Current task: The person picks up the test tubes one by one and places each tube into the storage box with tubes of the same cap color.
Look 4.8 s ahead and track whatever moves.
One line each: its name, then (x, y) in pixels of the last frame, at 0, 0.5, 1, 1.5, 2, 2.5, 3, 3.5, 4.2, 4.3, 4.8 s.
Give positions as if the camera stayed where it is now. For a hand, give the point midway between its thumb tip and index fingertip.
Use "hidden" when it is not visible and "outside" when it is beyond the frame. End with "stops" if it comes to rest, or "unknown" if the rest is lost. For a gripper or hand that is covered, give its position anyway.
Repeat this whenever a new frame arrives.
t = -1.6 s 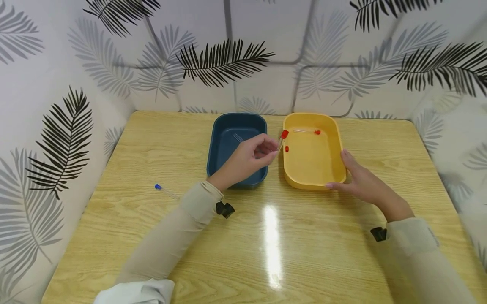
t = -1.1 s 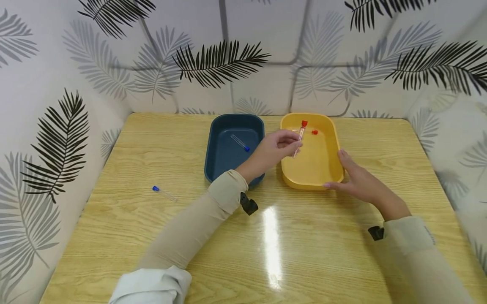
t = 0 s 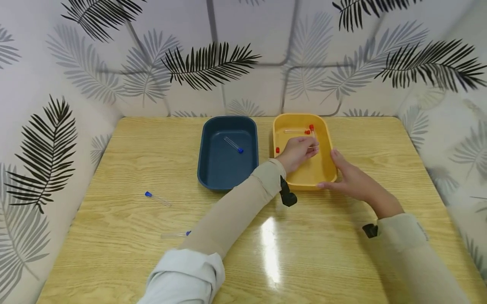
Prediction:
clear test tube with red cap: (313, 139) (317, 144) (318, 147) (317, 149) (316, 150) (314, 150) hidden hidden (315, 153) stops
left hand: (313, 143) (316, 149) (317, 150) (317, 152) (316, 152) (312, 147) (314, 142) (321, 143) (300, 155) (292, 159) (231, 176)

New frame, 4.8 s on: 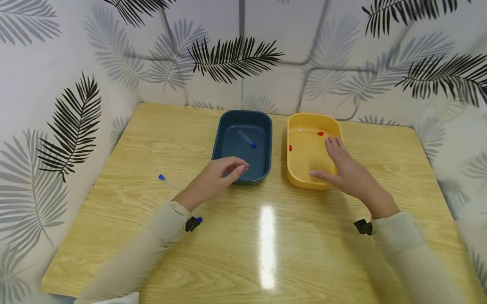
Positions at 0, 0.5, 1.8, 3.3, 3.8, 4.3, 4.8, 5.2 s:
clear test tube with blue cap: (187, 220) (187, 220) (187, 220) (188, 218) (197, 211) (207, 189) (222, 167) (235, 150)
left hand: (248, 167) (195, 186) (195, 214) (197, 213) (203, 207) (214, 188) (227, 164) (239, 148)
right hand: (315, 156) (284, 161) (259, 165) unknown

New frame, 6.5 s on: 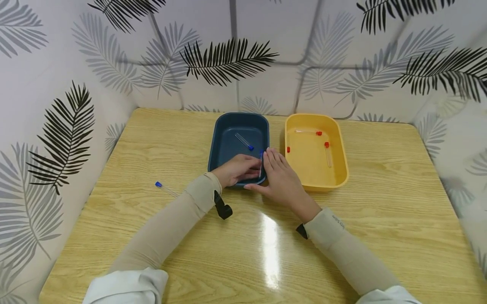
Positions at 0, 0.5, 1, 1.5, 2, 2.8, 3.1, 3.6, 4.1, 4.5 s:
clear test tube with blue cap: (261, 166) (262, 167) (249, 165) (236, 162) (221, 159) stops
left hand: (261, 161) (259, 161) (250, 153) (231, 149) (202, 152) (169, 168) (170, 177) (171, 184) stops

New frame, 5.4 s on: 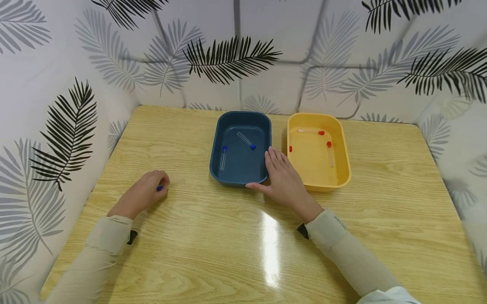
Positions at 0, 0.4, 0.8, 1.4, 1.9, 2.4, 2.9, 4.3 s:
clear test tube with blue cap: (170, 186) (174, 173) (189, 157) (209, 146) (230, 139) (239, 144) (243, 150) (253, 155)
left hand: (175, 183) (180, 173) (193, 163) (213, 152) (233, 145) (243, 147) (246, 151) (245, 151)

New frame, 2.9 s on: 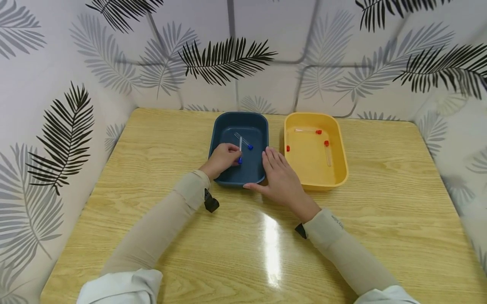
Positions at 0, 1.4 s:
clear test tube with blue cap: (240, 150) (251, 155)

